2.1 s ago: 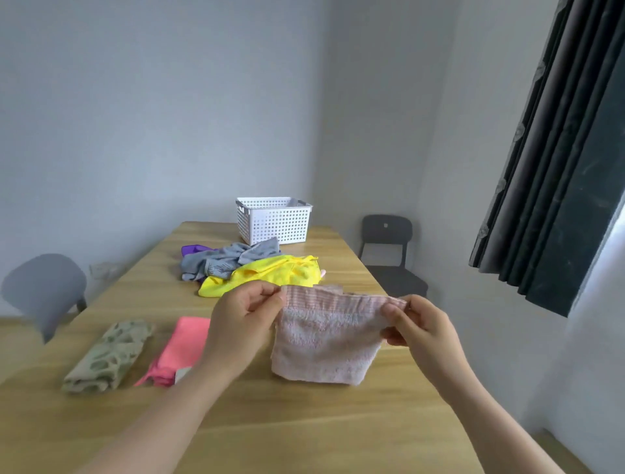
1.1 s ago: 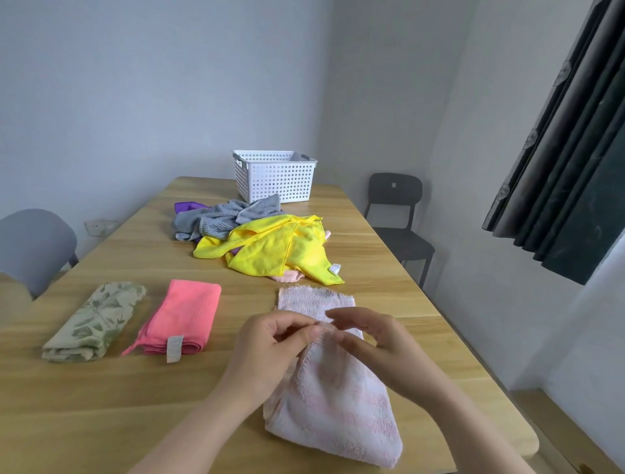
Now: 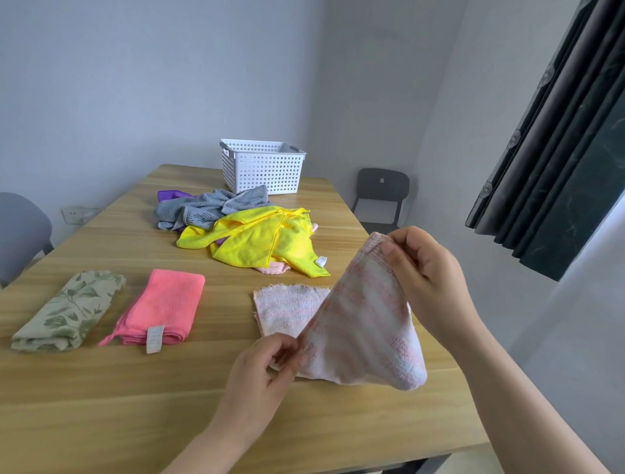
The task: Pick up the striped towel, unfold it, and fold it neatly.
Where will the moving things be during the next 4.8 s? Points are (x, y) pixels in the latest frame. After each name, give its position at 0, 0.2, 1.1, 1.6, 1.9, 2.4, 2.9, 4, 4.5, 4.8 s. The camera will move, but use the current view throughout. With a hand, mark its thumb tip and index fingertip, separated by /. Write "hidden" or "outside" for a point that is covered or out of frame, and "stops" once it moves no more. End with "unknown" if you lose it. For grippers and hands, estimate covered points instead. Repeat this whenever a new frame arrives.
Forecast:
pink and white striped towel: (353, 330) (357, 321) (318, 356) (331, 384) (332, 385) (329, 390) (332, 388) (263, 405) (262, 401) (267, 398)
left hand: (305, 356)/(302, 358) (306, 361)/(306, 363) (281, 296)/(280, 300) (276, 335)/(269, 347) (273, 345)/(275, 343) (251, 342)/(238, 348) (290, 338)/(280, 339) (188, 359)/(202, 363) (212, 347)/(201, 379) (206, 348)/(190, 372)
right hand: (385, 244)/(382, 256) (396, 231)/(393, 244) (452, 263)/(449, 277) (446, 324)/(440, 327) (447, 328)/(442, 328) (446, 325)/(443, 331) (441, 329)/(446, 342) (248, 304)/(256, 326) (276, 337)/(270, 337) (304, 344)/(298, 331)

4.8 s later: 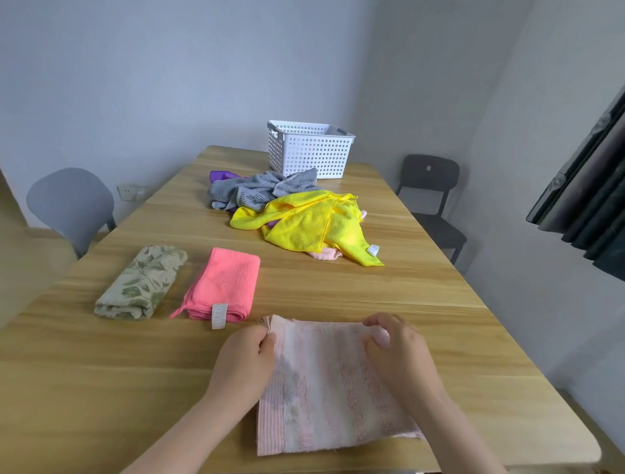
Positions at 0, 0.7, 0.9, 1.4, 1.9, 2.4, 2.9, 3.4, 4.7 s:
pink and white striped towel: (332, 386) (313, 373) (311, 377) (347, 384) (333, 385) (334, 389) (341, 385) (360, 385) (413, 394)
left hand: (269, 330)/(257, 353) (241, 312)/(241, 332) (246, 310)/(250, 329) (292, 335)/(298, 337) (274, 337)/(267, 349) (283, 351)/(277, 302) (322, 383)/(301, 364) (341, 356)/(352, 342) (372, 283)/(343, 291)
right hand: (369, 335)/(361, 321) (370, 335)/(384, 320) (367, 341)/(382, 338) (408, 340)/(417, 331) (396, 346)/(412, 328) (393, 350)/(405, 323) (371, 349)/(381, 315) (410, 373)/(426, 385) (446, 279)/(489, 300)

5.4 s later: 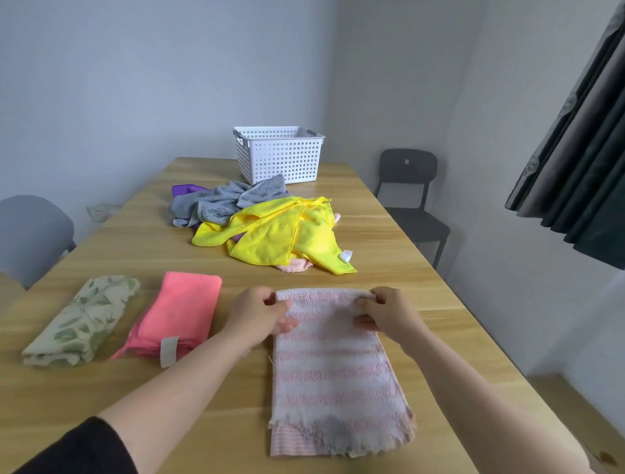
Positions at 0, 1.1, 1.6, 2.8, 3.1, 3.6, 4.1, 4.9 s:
pink and white striped towel: (334, 369) (334, 360) (330, 369) (321, 389) (319, 384) (322, 381) (326, 381) (329, 385)
left hand: (288, 302)/(281, 306) (304, 358)/(281, 337) (276, 338)/(296, 330) (273, 393)/(299, 361) (267, 396)/(299, 370) (266, 402)/(295, 370) (266, 396)/(306, 377) (327, 417)/(317, 350)
right hand: (360, 303)/(364, 309) (375, 299)/(379, 303) (385, 295)/(383, 318) (374, 372)/(368, 340) (366, 376)/(361, 332) (360, 376)/(373, 393) (358, 389)/(378, 401) (354, 403)/(339, 361)

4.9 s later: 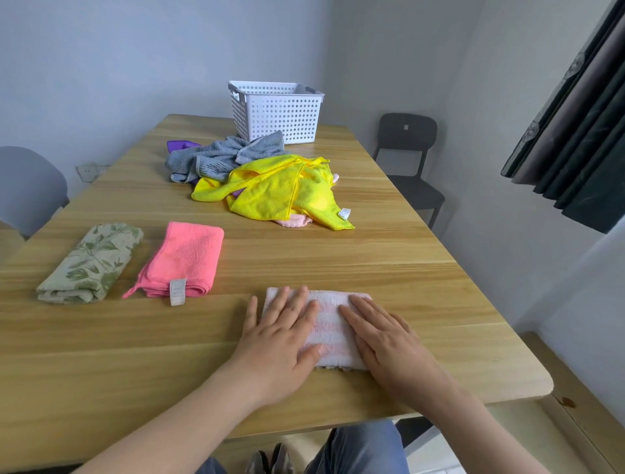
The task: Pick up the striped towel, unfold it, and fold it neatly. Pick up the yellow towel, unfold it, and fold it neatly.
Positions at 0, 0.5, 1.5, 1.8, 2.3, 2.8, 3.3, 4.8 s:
pink and white striped towel: (327, 327) (288, 286) (244, 259) stops
yellow towel: hidden hidden (261, 161) (269, 163) (273, 140) (336, 105) (425, 198) (357, 365)
left hand: (329, 342)/(319, 292) (229, 302)/(251, 291) (253, 180)/(251, 170) (263, 169)/(251, 145) (260, 115)/(259, 120) outside/(311, 9) outside (261, 335)/(246, 330)
right hand: (353, 332)/(339, 301) (284, 308)/(301, 287) (289, 176)/(287, 170) (287, 176)/(281, 157) (291, 156)/(298, 139) (400, 49)/(395, 72) outside/(541, 5) (403, 266)/(413, 286)

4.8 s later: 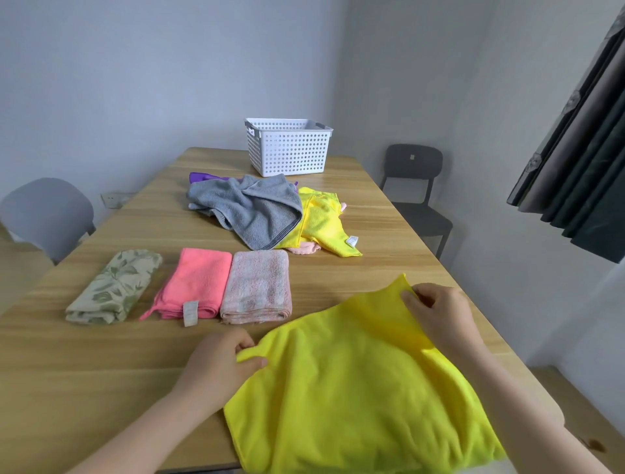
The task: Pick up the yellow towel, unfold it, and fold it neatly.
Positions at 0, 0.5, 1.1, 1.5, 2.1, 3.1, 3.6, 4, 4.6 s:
yellow towel: (361, 391) (313, 411) (306, 406) (299, 417) (301, 427) (328, 272) (333, 283) (336, 316) (330, 338)
left hand: (269, 359)/(255, 353) (260, 368)/(246, 342) (232, 348)/(238, 350) (258, 358)/(274, 354) (264, 357)/(278, 353) (223, 136)/(226, 172) (240, 95)/(248, 135) (335, 202)/(317, 228) (355, 254)/(355, 250)
right hand: (406, 294)/(417, 314) (306, 367)/(294, 345) (280, 338)/(287, 338) (277, 348)/(288, 352) (270, 351)/(283, 354) (411, 151)/(417, 127) (447, 165)/(470, 170) (430, 224)/(434, 218) (359, 253)/(369, 252)

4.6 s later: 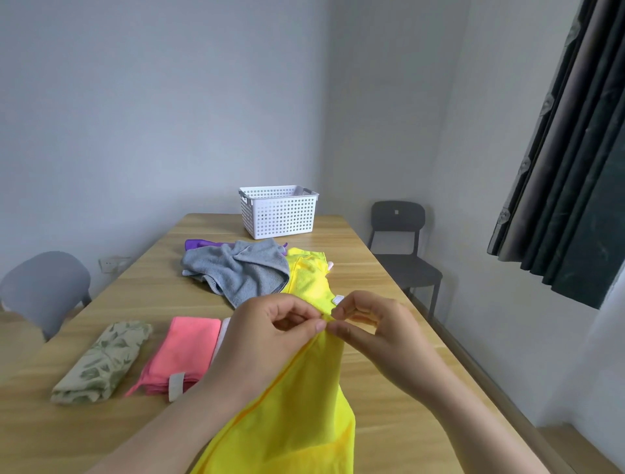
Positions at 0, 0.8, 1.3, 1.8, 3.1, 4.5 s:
yellow towel: (298, 410) (305, 429) (361, 406) (364, 404) (355, 385) (393, 432)
left hand: (322, 325)/(321, 322) (318, 374)/(309, 369) (306, 373)/(288, 404) (293, 384)/(287, 399) (219, 348)/(230, 351) (359, 421)/(340, 421)
right hand: (325, 324)/(334, 323) (342, 305)/(344, 308) (397, 262)/(398, 272) (419, 266)/(421, 276) (478, 288)/(480, 312) (463, 396)/(469, 404)

